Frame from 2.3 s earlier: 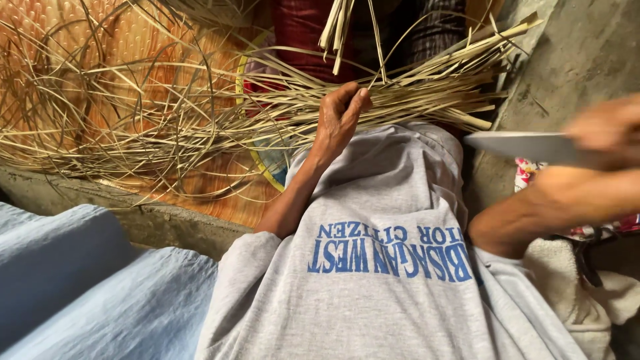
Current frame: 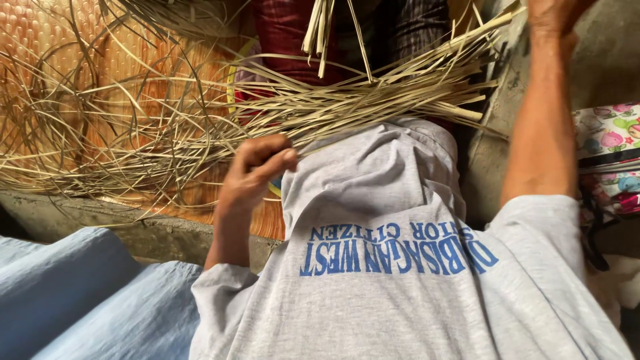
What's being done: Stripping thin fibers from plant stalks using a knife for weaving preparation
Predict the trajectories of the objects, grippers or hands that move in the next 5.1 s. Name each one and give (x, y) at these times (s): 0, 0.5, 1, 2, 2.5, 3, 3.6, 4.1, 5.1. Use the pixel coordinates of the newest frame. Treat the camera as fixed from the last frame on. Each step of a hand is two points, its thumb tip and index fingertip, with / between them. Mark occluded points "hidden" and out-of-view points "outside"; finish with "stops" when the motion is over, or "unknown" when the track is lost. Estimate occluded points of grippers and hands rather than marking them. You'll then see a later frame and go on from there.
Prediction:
knife with yellow-green handle: hidden (454, 56) (342, 110) (433, 67) (473, 49) (345, 88) (415, 23) (394, 57) (343, 142)
long thin plant strip: (335, 137) (351, 120) (333, 125) (356, 138) (362, 70) (331, 100) (359, 76) (259, 114) (329, 109)
left hand: (296, 151)/(294, 169) (347, 122)/(342, 136) (336, 140)/(344, 132) (315, 151)/(310, 166) (333, 114)/(328, 129) (338, 116)/(341, 100) (333, 137)/(333, 153) (213, 190)/(226, 179) (323, 112)/(323, 123)

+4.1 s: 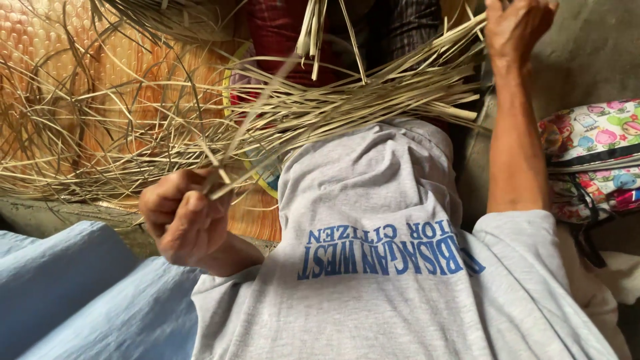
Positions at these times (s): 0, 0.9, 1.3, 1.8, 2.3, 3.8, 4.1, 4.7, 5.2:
knife with yellow-green handle: (392, 55) (338, 143) (419, 47) (491, 29) (550, 14) (459, 39) (451, 42) (425, 53) (375, 110)
long thin plant strip: (255, 115) (325, 110) (358, 82) (397, 82) (355, 74) (345, 107) (283, 82) (344, 63) (329, 61)
left hand: (209, 190)/(222, 180) (320, 112)/(320, 123) (331, 116)/(335, 133) (326, 142)/(332, 160) (315, 142)/(318, 155) (266, 185)/(273, 196) (210, 149)/(215, 157) (326, 104)/(324, 113) (320, 101)/(321, 108)

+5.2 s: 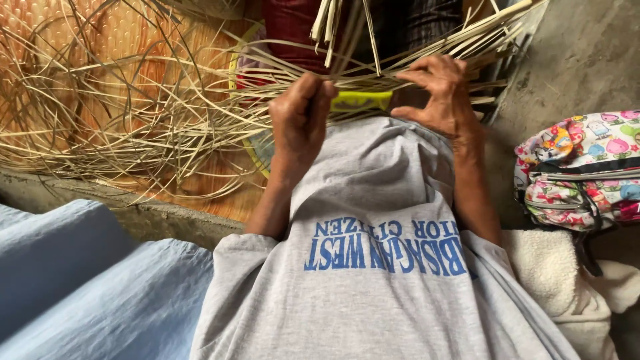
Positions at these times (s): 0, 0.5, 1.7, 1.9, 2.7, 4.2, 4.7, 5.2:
long thin plant strip: (346, 45) (395, 95) (427, 43) (415, 23) (373, 3) hidden hidden hidden
small bunch of thin plant fibers: hidden hidden hidden hidden hidden (393, 73) (420, 9) (408, 7)
left hand: (333, 87)/(334, 95) (397, 106)/(391, 113) (345, 90)/(336, 90) (340, 80)/(331, 84) (294, 66)/(283, 74) outside outside unknown
right hand: (391, 112)/(399, 77) (397, 106)/(387, 92) outside outside (622, 12)/outside (392, 89)/(418, 31) (427, 52)/(412, 49) (420, 57)/(399, 53)

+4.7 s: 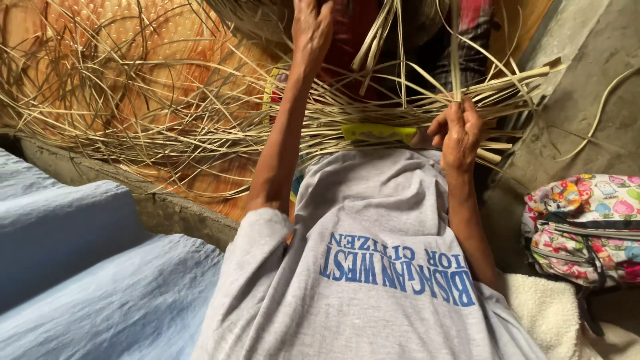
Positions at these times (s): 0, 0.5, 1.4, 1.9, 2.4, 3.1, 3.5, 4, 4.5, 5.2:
small bunch of thin plant fibers: (456, 65) (446, 62) (428, 63) (428, 72) (424, 69) (402, 64) (381, 112) (360, 106) (340, 88) (300, 40)
right hand: (458, 102)/(444, 98) (450, 106)/(431, 99) (440, 109)/(422, 102) (438, 113)/(426, 120) (436, 115)/(424, 120) (421, 118)/(413, 127) (388, 141)/(392, 136) (387, 140)/(393, 161) (378, 157)/(383, 163) (404, 149)/(403, 126)

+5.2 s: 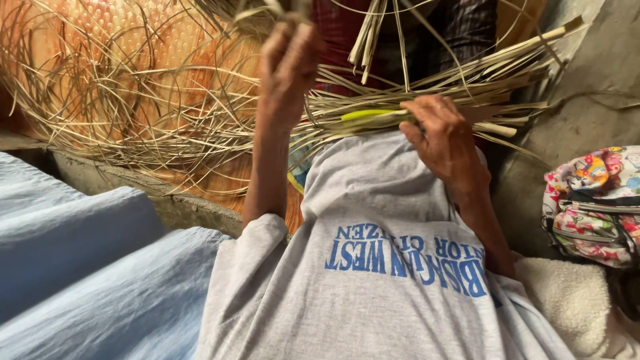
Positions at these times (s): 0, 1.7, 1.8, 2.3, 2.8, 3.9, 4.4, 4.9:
small bunch of thin plant fibers: (285, 20) (424, 29) (436, 11) (520, 54) (449, 27) (499, 48) (496, 53) (452, 50)
left hand: (304, 35)/(314, 43) (359, 49)/(347, 63) (381, 46)/(373, 61) (441, 74)/(434, 59) (384, 68)/(380, 72) (422, 91)/(412, 97) (406, 95)/(403, 95) (395, 90)/(392, 95)
right hand: (405, 125)/(404, 102) (619, 86)/(592, 109) (511, 112)/(504, 106) outside/(637, 52) unknown

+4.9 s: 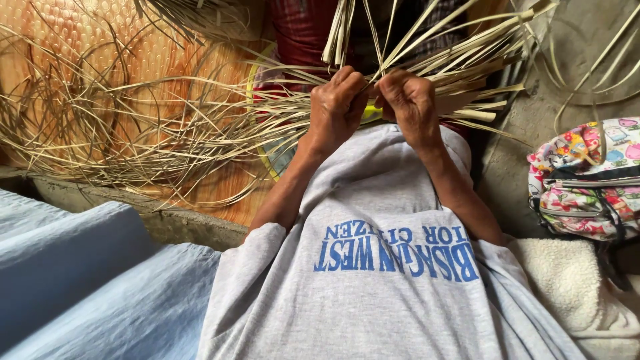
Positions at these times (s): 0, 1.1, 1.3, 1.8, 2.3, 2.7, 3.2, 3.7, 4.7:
knife with yellow-green handle: (379, 112) (379, 112) (379, 112) (379, 112) (379, 112) (379, 112) (379, 112) (379, 112) (434, 109)
small bunch of thin plant fibers: (415, 45) (423, 69) (421, 68) (426, 66) (439, 67) (443, 64) (454, 51) (422, 50) (420, 47)
left hand: (365, 89)/(362, 94) (350, 85)/(354, 99) (353, 89)/(354, 99) (367, 94)/(357, 112) (370, 99)/(376, 98) (372, 103)/(367, 114) (325, 88)/(326, 97) (355, 82)/(348, 88) (339, 87)/(337, 68)
right hand: (383, 79)/(376, 95) (404, 71)/(403, 69) (401, 75)/(399, 70) (386, 82)/(385, 82) (374, 85)/(373, 86) (390, 75)/(388, 76) outside/(613, 11) (570, 59)/(575, 62) (450, 119)/(449, 109)

